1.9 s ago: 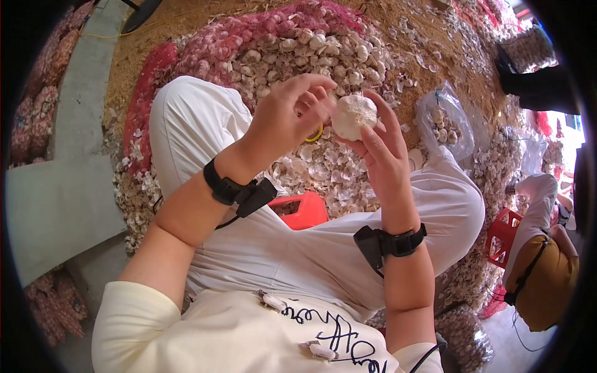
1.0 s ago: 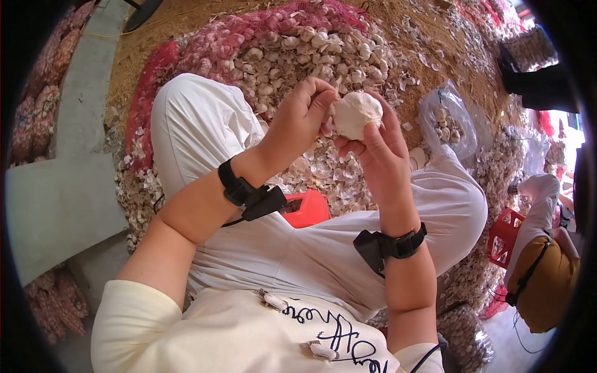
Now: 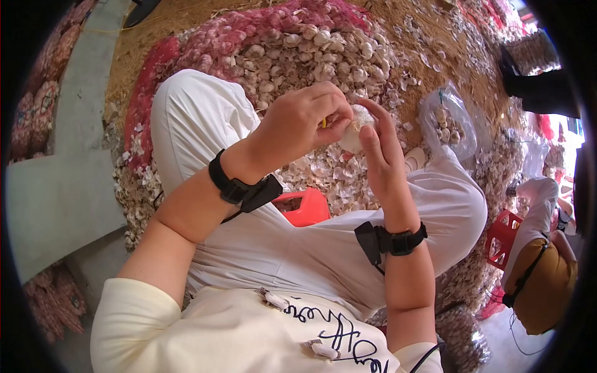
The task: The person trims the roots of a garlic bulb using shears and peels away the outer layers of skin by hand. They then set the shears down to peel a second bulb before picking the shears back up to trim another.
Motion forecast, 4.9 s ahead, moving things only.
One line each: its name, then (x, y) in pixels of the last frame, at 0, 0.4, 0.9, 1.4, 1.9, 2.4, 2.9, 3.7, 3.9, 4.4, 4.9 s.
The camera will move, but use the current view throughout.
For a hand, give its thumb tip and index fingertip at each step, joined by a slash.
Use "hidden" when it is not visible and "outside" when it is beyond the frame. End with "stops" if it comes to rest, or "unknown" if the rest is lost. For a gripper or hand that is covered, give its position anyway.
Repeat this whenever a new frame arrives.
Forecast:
white garlic bulb: (356, 129) (358, 129) (356, 127) (357, 127) (362, 123) (366, 120) (367, 121) (352, 129) (348, 128) (353, 127) (365, 139)
left hand: (342, 122)/(348, 113) (350, 129)/(352, 120) (346, 120)/(343, 113) (349, 126)/(346, 114) (327, 91)/(323, 89) (346, 105)/(358, 103) (334, 91)/(338, 99) (339, 118)/(344, 106) (326, 94)/(326, 82) (346, 114)/(342, 105) (328, 92)/(336, 102)
right hand: (362, 124)/(362, 102) (364, 125)/(365, 102) (363, 124)/(362, 100) (363, 126)/(365, 99) (348, 134)/(363, 102) (365, 128)/(375, 94) (364, 131)/(370, 98) (338, 147)/(356, 106) (338, 148)/(354, 106) (351, 132)/(353, 106) (358, 161)/(372, 114)

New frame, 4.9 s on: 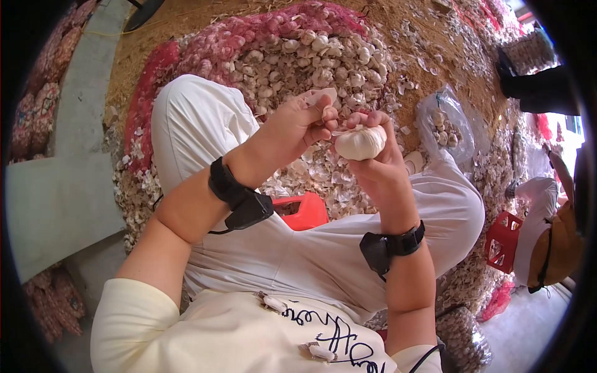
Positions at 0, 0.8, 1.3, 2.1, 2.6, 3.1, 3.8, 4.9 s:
white garlic bulb: (361, 142) (363, 141) (368, 135) (354, 137) (393, 139) hidden hidden hidden
red and yellow shears: (317, 123) (317, 123) (317, 123) (317, 123) (317, 123) (317, 123) (317, 123) (377, 121)
left hand: (325, 96)/(333, 106) (336, 101)/(339, 116) (351, 140)/(339, 132) (342, 127)/(339, 122) (326, 135)/(330, 115) (331, 154)/(336, 140) (309, 90)/(304, 86) (382, 96)/(379, 97)
right hand: (355, 164)/(368, 117) (349, 152)/(359, 113) (357, 145)/(369, 108) (333, 153)/(358, 112) (411, 133)/(392, 128) (440, 128)/(428, 117) (376, 159)/(382, 151) (396, 127)/(404, 105)

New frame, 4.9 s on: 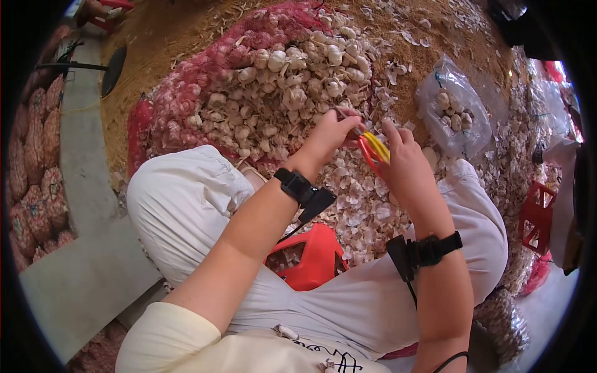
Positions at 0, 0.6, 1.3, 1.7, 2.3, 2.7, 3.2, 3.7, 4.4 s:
red and yellow shears: (366, 141) (377, 159) (383, 127) (395, 113) (342, 203) (339, 189) (363, 188) (335, 206) (335, 206)
white garlic bulb with loose skin: hidden hidden (319, 118) (312, 86) (275, 216) (282, 214) (257, 207) (250, 193) (261, 192)
left hand: (359, 117)/(358, 116) (323, 123)/(329, 115) (320, 117)/(314, 117) (264, 72)/(308, 69) (228, 190)/(291, 177) (273, 217)/(308, 183) (227, 212)/(284, 173) (226, 210)/(245, 144) (269, 210)/(254, 158)
right hand: (384, 159)/(389, 125) (383, 167)/(388, 139) (385, 146)/(396, 113) (372, 123)/(380, 92) (290, 242)/(316, 186) (293, 215)/(312, 177) (318, 212)/(336, 179) (302, 226)/(319, 193) (291, 228)/(310, 202)

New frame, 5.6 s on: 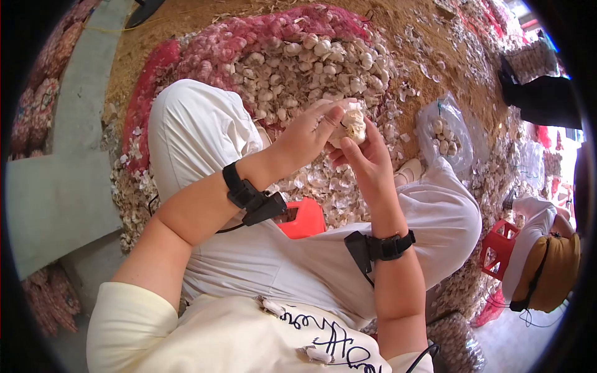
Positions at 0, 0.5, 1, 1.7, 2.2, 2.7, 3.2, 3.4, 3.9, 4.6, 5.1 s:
white garlic bulb with loose skin: (347, 126) (344, 134) (346, 139) (347, 141) (346, 141) (354, 141) (357, 146) (355, 141) (360, 145) (368, 144) (359, 140)
left hand: (341, 111)/(346, 102) (352, 140)/(350, 114) (336, 107)/(329, 114) (345, 125)/(343, 125) (353, 144)/(356, 119) (352, 146)/(355, 122) (349, 126)/(342, 130) (341, 105)/(340, 118) (350, 140)/(347, 130) (334, 104)/(337, 125) (362, 147)/(354, 127)
right hand: (344, 138)/(349, 114) (339, 150)/(347, 119) (343, 162)/(350, 119) (342, 160)/(345, 128) (347, 157)/(351, 126) (357, 152)/(356, 118) (339, 149)/(353, 124) (337, 152)/(352, 124) (345, 158)/(366, 121) (346, 154)/(371, 119) (341, 156)/(365, 120)

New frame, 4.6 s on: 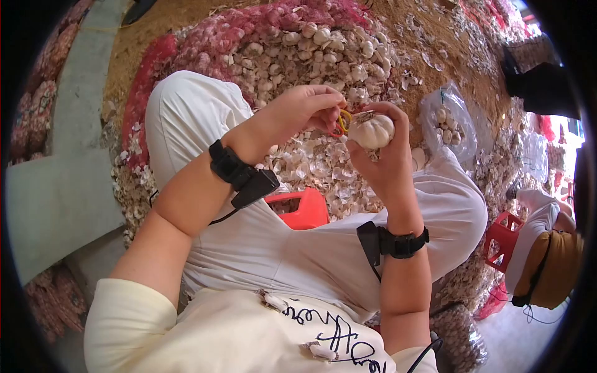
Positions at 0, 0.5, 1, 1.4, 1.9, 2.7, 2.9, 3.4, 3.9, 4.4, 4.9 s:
white garlic bulb with loose skin: (371, 131) (361, 127) (366, 122) (363, 115) (356, 119) (353, 113) (354, 117) (353, 122) (365, 134) hidden hidden
left hand: (335, 90)/(338, 112) (365, 133)/(356, 113) (360, 127)/(367, 103) (357, 112)/(365, 99) (365, 135)/(367, 108) (357, 143)/(363, 87) (356, 146)/(365, 91) (357, 143)/(373, 99) (365, 149)/(367, 94) (344, 137)/(342, 130) (314, 101)/(311, 97)
right hand: (349, 142)/(373, 105) (343, 144)/(367, 106) (343, 139)/(375, 93) (377, 122)/(376, 97) (386, 117)/(378, 116) (377, 121)/(373, 118) (369, 125)/(370, 124) (385, 117)/(364, 103) (378, 125)/(362, 121) (435, 128)/(426, 121) (408, 148)/(410, 133)

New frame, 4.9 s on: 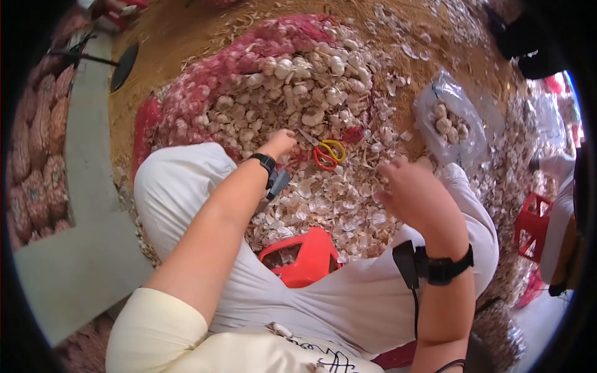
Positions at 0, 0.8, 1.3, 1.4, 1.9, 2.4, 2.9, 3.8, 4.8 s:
red and yellow shears: (324, 150) (358, 143) (405, 163) (392, 184) (385, 168) (374, 154) (312, 214) (338, 210) (274, 237)
garlic bulb with long stem: hidden (338, 64) (338, 64) (339, 64) (341, 74) (263, 120) (239, 194) (253, 182) (284, 203)
left hand: (296, 140)/(294, 136) (338, 106)/(336, 114) (348, 85)/(338, 76) (342, 76)/(336, 59) (350, 83)/(336, 66) (260, 136)/(274, 88) (264, 216)/(259, 158) (237, 160)/(273, 156) (288, 226)/(290, 175)
right hand: (384, 193)/(386, 172) (384, 161)/(385, 124) (399, 163)/(408, 137) (382, 173)/(387, 160) (374, 163)/(378, 136) (354, 171)/(362, 124) (303, 220)/(299, 187) (326, 214)/(346, 194) (301, 213)/(304, 176)

